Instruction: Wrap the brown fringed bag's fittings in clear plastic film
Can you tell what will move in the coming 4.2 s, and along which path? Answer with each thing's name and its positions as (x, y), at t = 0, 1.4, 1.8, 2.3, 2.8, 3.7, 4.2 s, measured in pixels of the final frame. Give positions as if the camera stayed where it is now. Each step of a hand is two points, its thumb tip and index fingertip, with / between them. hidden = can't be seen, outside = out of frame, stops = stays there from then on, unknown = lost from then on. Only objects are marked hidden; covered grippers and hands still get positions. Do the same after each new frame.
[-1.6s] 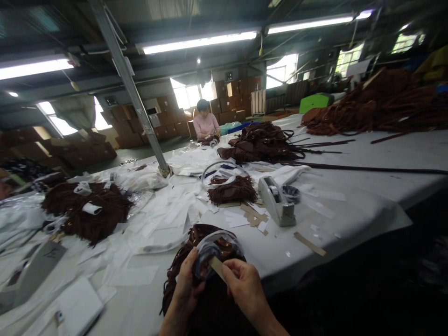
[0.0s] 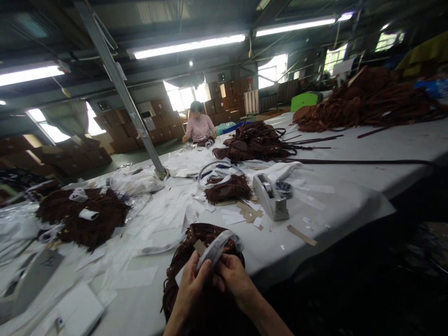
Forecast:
brown fringed bag: (202, 275) (193, 290) (189, 291) (189, 290) (187, 296) stops
brown and white cardboard strip: (202, 248) (188, 247) (193, 252) (195, 254) (194, 256) (197, 261) (204, 263)
left hand: (211, 258)/(209, 249) (200, 259)/(202, 259) (195, 260)/(196, 268) (193, 257)/(190, 272) (195, 256)/(190, 271) (203, 268)/(202, 262) (204, 267)/(205, 263)
right hand: (209, 258)/(208, 267) (209, 262)/(207, 257) (195, 251)/(195, 253) (194, 252)/(201, 246) (205, 266)/(195, 259) (203, 257)/(195, 257) (206, 252)/(200, 246)

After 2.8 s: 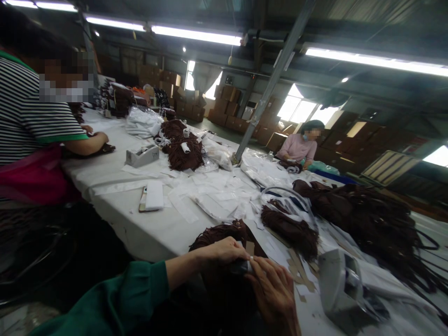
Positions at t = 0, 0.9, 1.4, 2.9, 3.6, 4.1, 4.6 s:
brown fringed bag: (225, 273) (225, 271) (227, 274) (235, 270) (237, 272) (234, 267) (233, 265)
brown and white cardboard strip: (249, 255) (249, 261) (254, 270) (247, 265) (249, 269) (267, 285) (267, 289)
left hand: (251, 257)/(238, 260) (253, 273)/(251, 266) (252, 273)/(251, 269) (247, 265)/(246, 265) (251, 270)/(247, 270) (265, 291)/(266, 285) (263, 296)/(266, 290)
right hand: (254, 273)/(250, 259) (257, 265)/(248, 256) (264, 266)/(259, 254) (367, 299)/(367, 307) outside (279, 299)/(271, 308) (267, 291)/(261, 312)

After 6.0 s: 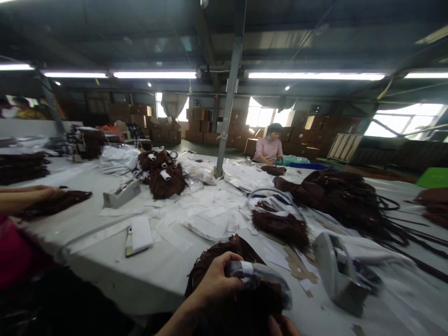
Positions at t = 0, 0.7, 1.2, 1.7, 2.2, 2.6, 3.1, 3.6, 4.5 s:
brown fringed bag: (231, 285) (236, 276) (236, 270) (234, 262) (237, 262) (238, 252) (233, 245) (228, 245) (225, 250)
brown and white cardboard strip: (246, 269) (235, 262) (250, 252) (250, 255) (278, 251) hidden hidden hidden hidden
left hand: (241, 284)/(242, 262) (224, 270)/(218, 252) (219, 242)/(217, 246) (211, 219)/(214, 224) (233, 218)/(235, 213) (231, 221)/(240, 213) (240, 214)/(238, 222) (233, 211)/(228, 220) (225, 209)/(222, 217)

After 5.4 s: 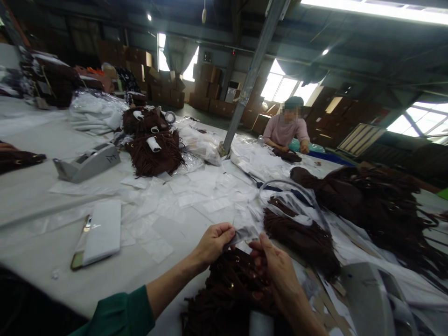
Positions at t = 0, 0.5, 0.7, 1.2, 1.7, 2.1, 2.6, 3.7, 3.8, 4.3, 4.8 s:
brown fringed bag: (232, 297) (233, 296) (230, 295) (226, 294) (226, 292) (227, 292) (229, 289) (256, 314) (258, 317) (263, 330) outside
left hand: (240, 229)/(238, 242) (223, 236)/(213, 253) (226, 241)/(216, 254) (222, 242)/(214, 256) (218, 244)/(212, 259) (214, 252)/(210, 260) (207, 254)/(205, 263) (264, 241)/(250, 254) (267, 241)/(255, 255) (270, 259)/(250, 262) (287, 295)/(256, 285)
right hand: (256, 232)/(248, 246) (244, 221)/(246, 238) (241, 220)/(239, 224) (233, 220)/(231, 224) (225, 226)/(225, 226) (233, 222)/(234, 216) (244, 224)/(243, 223) (271, 244)/(265, 225) (271, 243)/(263, 227) (279, 257)/(269, 237) (285, 306)/(272, 287)

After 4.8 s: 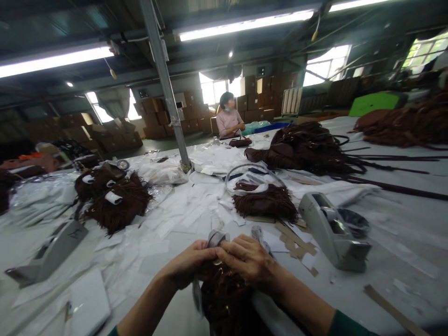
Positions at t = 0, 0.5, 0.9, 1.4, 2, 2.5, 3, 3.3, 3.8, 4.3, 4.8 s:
brown fringed bag: (231, 301) (233, 302) (234, 303) (233, 299) (231, 293) (237, 306) (246, 309) (252, 310) (251, 328) outside (255, 334)
brown and white cardboard strip: hidden (269, 261) (266, 262) hidden hidden (270, 271) (270, 272) (271, 273) hidden hidden hidden
brown and white cardboard strip: (395, 313) (395, 313) (395, 313) (395, 313) (395, 313) (395, 313) (402, 320) (382, 309) (249, 277) (250, 286) (252, 279)
left hand: (225, 249)/(211, 257) (212, 246)/(215, 248) (226, 254)/(228, 255) (224, 252)/(220, 246) (218, 245)/(218, 258) (218, 258)/(215, 253) unknown
right hand: (226, 257)/(216, 251) (222, 254)/(221, 265) (228, 253)/(229, 263) (226, 243)/(228, 257) (228, 245)/(226, 245) (221, 256)/(219, 244) (389, 308)/(393, 301) (378, 309)/(373, 310) (246, 271)/(247, 294) (243, 278)/(236, 288) (246, 271)/(241, 276)

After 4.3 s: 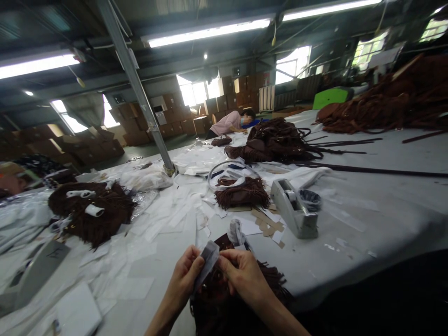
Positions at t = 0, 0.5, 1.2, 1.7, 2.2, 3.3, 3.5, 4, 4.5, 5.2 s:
brown fringed bag: (224, 299) (226, 293) (213, 283) (196, 261) (188, 250) (188, 249) (190, 251) (186, 254) stops
brown and white cardboard strip: (218, 257) (221, 252) (206, 244) (186, 215) (181, 214) (180, 211) (180, 213) (178, 215) (173, 216) (178, 218)
left hand: (204, 255)/(201, 262) (214, 258)/(209, 266) (200, 242)/(196, 251) (183, 216)/(190, 225) (182, 215)/(184, 222) (187, 216)/(193, 219) (186, 217)/(190, 226) (184, 215)/(194, 222) (183, 215)/(188, 224) (186, 223)/(191, 229)
right hand: (215, 253)/(212, 264) (217, 248)/(217, 254) (213, 241)/(214, 250) (194, 215)/(197, 218) (187, 216)/(191, 221) (188, 219)/(188, 221) (189, 219)/(194, 225) (189, 217)/(191, 224) (187, 220)/(193, 216) (188, 223)/(190, 223)

